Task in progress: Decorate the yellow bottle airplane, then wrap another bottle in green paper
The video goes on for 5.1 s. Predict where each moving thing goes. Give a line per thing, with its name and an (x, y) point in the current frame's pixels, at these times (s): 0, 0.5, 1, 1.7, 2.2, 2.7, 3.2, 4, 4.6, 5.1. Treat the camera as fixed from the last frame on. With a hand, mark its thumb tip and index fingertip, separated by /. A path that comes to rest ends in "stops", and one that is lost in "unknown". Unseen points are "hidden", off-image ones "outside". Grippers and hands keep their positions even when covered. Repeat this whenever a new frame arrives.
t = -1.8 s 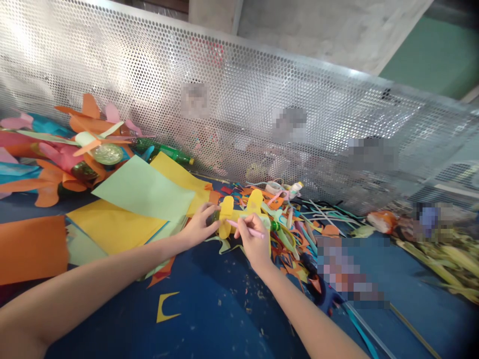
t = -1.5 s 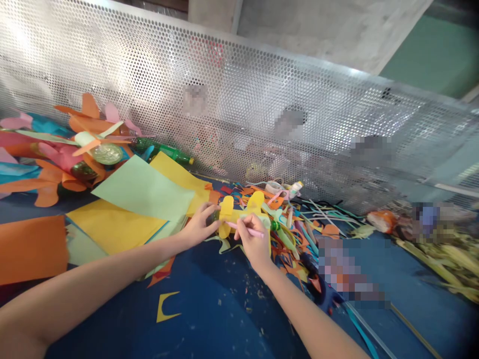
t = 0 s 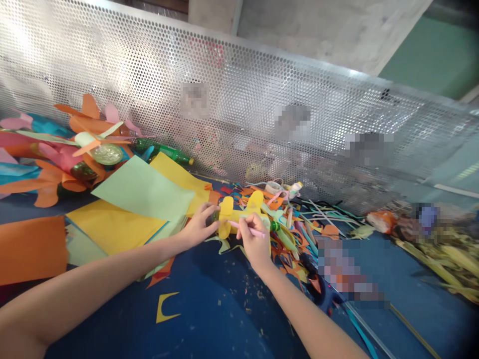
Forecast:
pink pen: (247, 228) (248, 229) (247, 230) (247, 230) (247, 230) (248, 231) (247, 230) (227, 310) (226, 334) (230, 336)
yellow bottle airplane: (239, 216) (239, 216) (239, 216) (239, 216) (239, 216) (239, 216) (239, 216) (246, 221) (253, 222) (253, 222)
left hand: (221, 221)/(222, 211) (220, 221)/(223, 212) (221, 220)/(223, 211) (220, 221)/(222, 212) (220, 221)/(223, 211) (220, 220)/(223, 211) (220, 221)/(222, 211) (222, 220)/(222, 204) (251, 267)/(258, 260) (254, 277)/(255, 277)
right hand: (240, 218)/(245, 231) (243, 218)/(246, 231) (239, 220)/(243, 233) (240, 220)/(244, 232) (239, 220)/(243, 233) (241, 221)/(246, 233) (240, 220)/(245, 233) (221, 300)/(211, 297) (221, 325)/(210, 329) (216, 346)/(213, 331)

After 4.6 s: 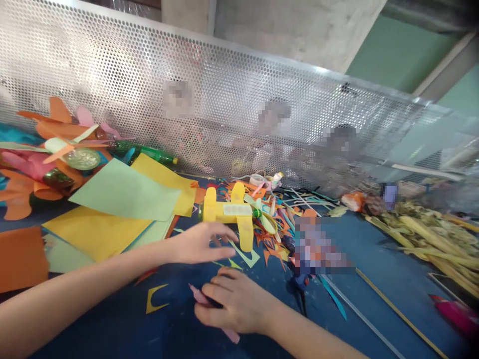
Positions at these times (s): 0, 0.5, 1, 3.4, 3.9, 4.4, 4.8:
pink pen: (215, 314) (219, 315) (219, 320) hidden hidden (259, 256) (259, 256)
yellow bottle airplane: (231, 211) (231, 211) (231, 211) hidden (96, 136) (101, 140) (101, 140)
left hand: (231, 251)/(239, 243) (235, 259)/(238, 259) (284, 216)/(284, 208) unknown
right hand: (208, 305)/(198, 311) (203, 323)/(201, 311) (203, 331)/(201, 312) (249, 249)/(250, 243) (251, 246)/(252, 243) (286, 224)/(279, 219) (267, 225)/(264, 225)

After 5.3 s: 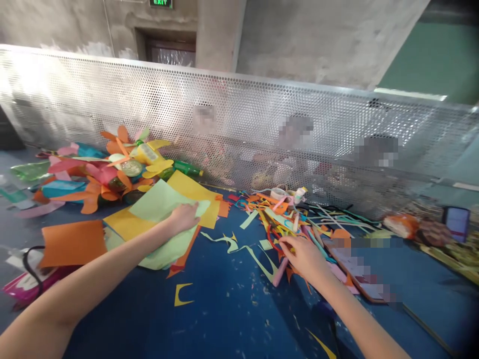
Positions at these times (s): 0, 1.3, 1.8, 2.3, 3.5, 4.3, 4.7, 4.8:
light green paper sheet: (165, 203) (231, 239) (258, 214) (280, 227) (248, 239) (247, 244) (244, 239) (243, 239)
green bottle with yellow cap: (183, 168) hidden (215, 182) (251, 205) hidden (235, 232) (241, 235) (241, 235)
right hand: (282, 243)/(278, 244) (264, 271)/(251, 263) (293, 233)/(291, 233) (303, 227)/(304, 233) (275, 228)/(276, 206) (256, 240)/(259, 230) (248, 247)/(253, 231) (246, 246)/(252, 231)

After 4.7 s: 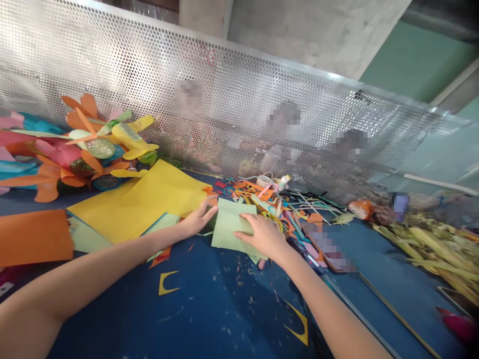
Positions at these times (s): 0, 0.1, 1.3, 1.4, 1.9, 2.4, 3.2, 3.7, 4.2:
light green paper sheet: (234, 226) (233, 226) (267, 194) (269, 194) (277, 192) (245, 196) (239, 215) stops
green bottle with yellow cap: (228, 221) (229, 221) (276, 196) (278, 195) (288, 194) (275, 201) (248, 219) stops
left hand: (216, 208)/(216, 197) (217, 206)/(219, 200) (230, 238)/(238, 227) (239, 233)/(244, 224) (254, 188)/(251, 185) (231, 173)/(247, 189) (238, 206)/(248, 207) (239, 211)/(245, 208) (241, 215)/(232, 195)
right hand: (235, 232)/(240, 217) (233, 232)/(239, 217) (276, 196)/(275, 191) (278, 195)/(277, 190) (289, 194)/(288, 188) (284, 190)/(259, 198) (245, 211)/(250, 197) (242, 215)/(255, 194) (242, 216)/(256, 191)

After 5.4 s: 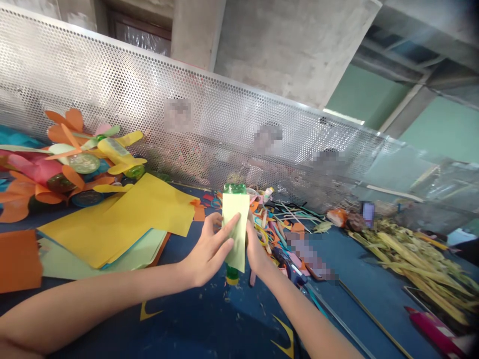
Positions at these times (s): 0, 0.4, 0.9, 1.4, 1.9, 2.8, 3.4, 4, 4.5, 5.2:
light green paper sheet: (236, 229) (236, 227) (241, 222) (240, 220) (239, 219) (242, 220) (244, 221) stops
left hand: (230, 239)/(238, 215) (231, 236)/(238, 213) (241, 262)/(237, 216) (237, 256)/(232, 210) (240, 257)/(230, 208) (235, 245)/(232, 212) (233, 244)/(234, 216) (227, 248)/(240, 223) (228, 251)/(244, 226) (242, 265)/(243, 220)
right hand: (244, 223)/(236, 206) (240, 219)/(237, 207) (247, 214)/(250, 204) (254, 212)/(244, 202) (242, 217)/(257, 203) (239, 220)/(248, 204) (244, 215)/(251, 201) (244, 220)/(243, 209) (266, 208)/(239, 205) (253, 210)/(242, 209)

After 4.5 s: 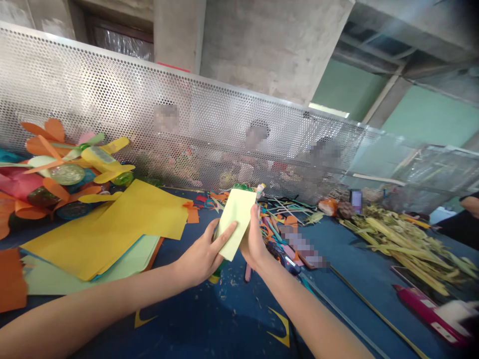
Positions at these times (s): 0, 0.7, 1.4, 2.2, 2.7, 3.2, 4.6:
light green paper sheet: (235, 222) (235, 222) (241, 215) (244, 213) (241, 214) (238, 212) (220, 218)
green bottle with yellow cap: (231, 228) (231, 228) (236, 223) (238, 219) (237, 218) (235, 216) (213, 214)
left hand: (221, 249)/(234, 223) (234, 262)/(233, 218) (227, 246)/(230, 215) (235, 251)/(222, 215) (235, 252)/(219, 212) (228, 239)/(219, 209) (209, 206)/(212, 202)
right hand: (253, 204)/(228, 203) (243, 207)/(233, 207) (249, 201)/(239, 201) (253, 199)/(245, 200) (251, 203)/(245, 199) (247, 204)/(244, 197) (235, 215)/(238, 217)

